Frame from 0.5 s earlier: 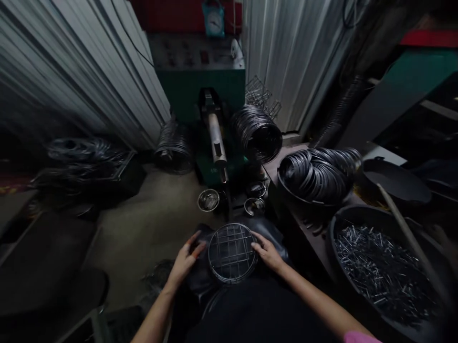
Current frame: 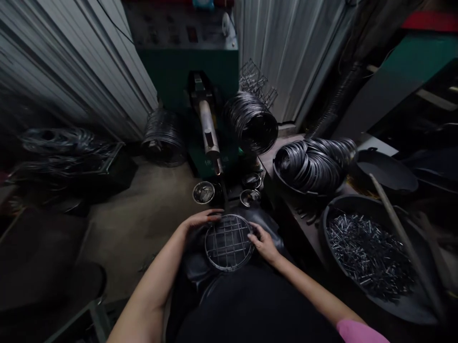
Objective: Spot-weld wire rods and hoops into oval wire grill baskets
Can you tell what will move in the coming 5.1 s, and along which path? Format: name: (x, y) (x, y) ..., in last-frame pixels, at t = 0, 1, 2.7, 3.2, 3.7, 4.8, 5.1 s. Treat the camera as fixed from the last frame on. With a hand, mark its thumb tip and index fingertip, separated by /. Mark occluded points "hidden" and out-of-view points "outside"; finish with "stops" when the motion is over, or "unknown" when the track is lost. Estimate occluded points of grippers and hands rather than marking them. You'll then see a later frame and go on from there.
round wire grill basket: (229, 242) (225, 243) hidden (228, 232) (224, 245) stops
left hand: (221, 218)/(224, 212) (211, 218)/(213, 221) unknown
right hand: (249, 235)/(246, 224) (246, 230)/(249, 234) unknown

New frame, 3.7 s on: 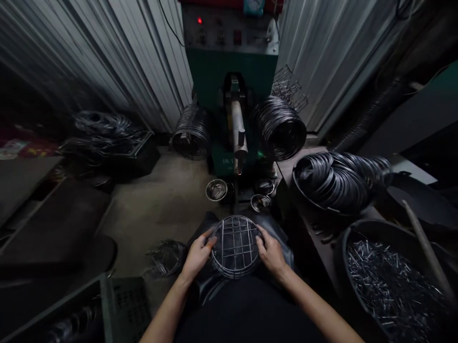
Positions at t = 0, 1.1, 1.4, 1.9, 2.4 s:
left hand: (217, 236)/(216, 228) (219, 241)/(217, 229) (219, 242)/(216, 229) (228, 264)/(214, 232) (222, 250)/(213, 229)
right hand: (257, 237)/(253, 224) (250, 253)/(255, 227) (249, 256)/(255, 228) (248, 265)/(255, 227) (251, 256)/(255, 227)

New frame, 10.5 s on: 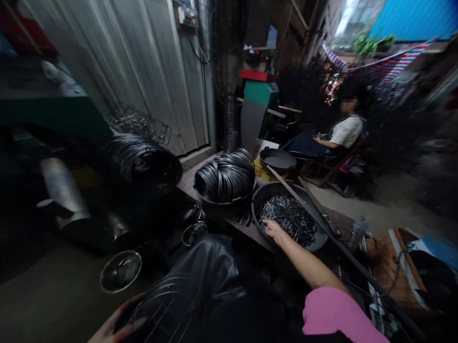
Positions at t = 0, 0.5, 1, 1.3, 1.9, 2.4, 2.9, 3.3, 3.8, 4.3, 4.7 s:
round wire grill basket: hidden (147, 332) (135, 307) (126, 280) (145, 270) (143, 274) (132, 268) (127, 260) (125, 261) (123, 258) (122, 249)
handful of short metal rods: hidden hidden (243, 220) (212, 228) (162, 252) (157, 266) (145, 262) (140, 258) (140, 254) (136, 244) (144, 230)

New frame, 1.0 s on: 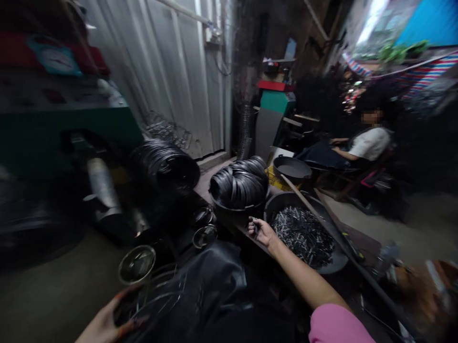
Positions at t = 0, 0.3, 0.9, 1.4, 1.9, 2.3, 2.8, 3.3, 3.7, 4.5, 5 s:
round wire grill basket: (150, 303) (146, 275) (162, 268) (159, 272) (150, 263) (147, 255) (146, 256) (144, 253) (144, 243) (145, 236) (141, 237)
handful of short metal rods: (255, 230) (225, 234) (178, 253) (172, 265) (163, 259) (158, 255) (159, 251) (156, 241) (164, 228) (201, 245) (215, 236)
left hand: (147, 307)/(144, 286) (136, 288)/(121, 262) (156, 286)/(149, 258) (155, 286)/(145, 260) (144, 276)/(132, 254) (141, 269)/(129, 249) (142, 266)/(127, 247) (139, 256)/(126, 239) (136, 248)/(122, 233) (133, 242)/(124, 225) (131, 260)/(108, 238)
right hand: (252, 220)/(252, 219) (220, 227)/(218, 226) (181, 268)/(173, 259) (167, 271)/(158, 277) (157, 266)/(151, 268) (153, 261)/(147, 262) (154, 258)/(146, 259) (150, 246)/(143, 248) (152, 232)/(152, 231) (197, 247)/(198, 242) (213, 232)/(214, 230)

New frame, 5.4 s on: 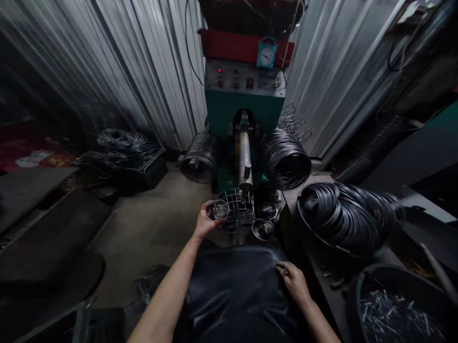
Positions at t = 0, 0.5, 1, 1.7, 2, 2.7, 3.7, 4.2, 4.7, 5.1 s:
round wire grill basket: (232, 210) (243, 238) (240, 238) (239, 221) (237, 220) (242, 211) (241, 221) (239, 221) (235, 221) (241, 242)
handful of short metal rods: (284, 271) (253, 240) (249, 242) (245, 222) (245, 218) (267, 238) (282, 270) (288, 291) (286, 274) (251, 241)
left hand: (226, 219)/(214, 203) (239, 248)/(243, 227) (235, 245)/(236, 222) (233, 224)/(234, 205) (235, 220)/(235, 203) (236, 211)/(235, 195) (234, 222)/(235, 203) (231, 231)/(222, 204) (227, 231)/(216, 212) (234, 252)/(236, 228)
right hand: (277, 269)/(274, 266) (253, 244)/(247, 237) (249, 250)/(239, 241) (247, 227)/(238, 221) (245, 223)/(237, 218) (263, 234)/(262, 232) (280, 263)/(278, 260) (280, 282)/(277, 281) (276, 272)/(274, 270) (251, 249)/(248, 240)

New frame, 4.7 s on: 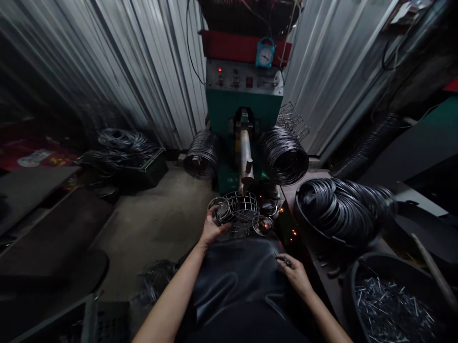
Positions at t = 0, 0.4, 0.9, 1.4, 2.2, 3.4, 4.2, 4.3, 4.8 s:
round wire grill basket: (236, 214) (242, 232) (242, 234) (242, 219) (240, 208) (236, 199) (246, 223) (246, 225) (242, 221)
handful of short metal rods: (286, 262) (252, 231) (250, 237) (246, 222) (247, 206) (277, 250) (253, 228) (254, 228) (249, 227)
left hand: (229, 223)/(218, 206) (236, 242)/(238, 219) (236, 240)/(236, 218) (236, 222)/(236, 204) (239, 207)/(238, 197) (229, 210)/(215, 194) (236, 231)/(242, 213) (236, 231)/(240, 213) (235, 226)/(237, 207)
right hand: (276, 260)/(274, 259) (252, 238)/(249, 231) (247, 242)/(240, 236) (248, 227)/(239, 222) (246, 209)/(240, 203) (270, 249)/(269, 250) (252, 229)/(246, 226) (251, 230)/(244, 228) (247, 230)/(242, 225)

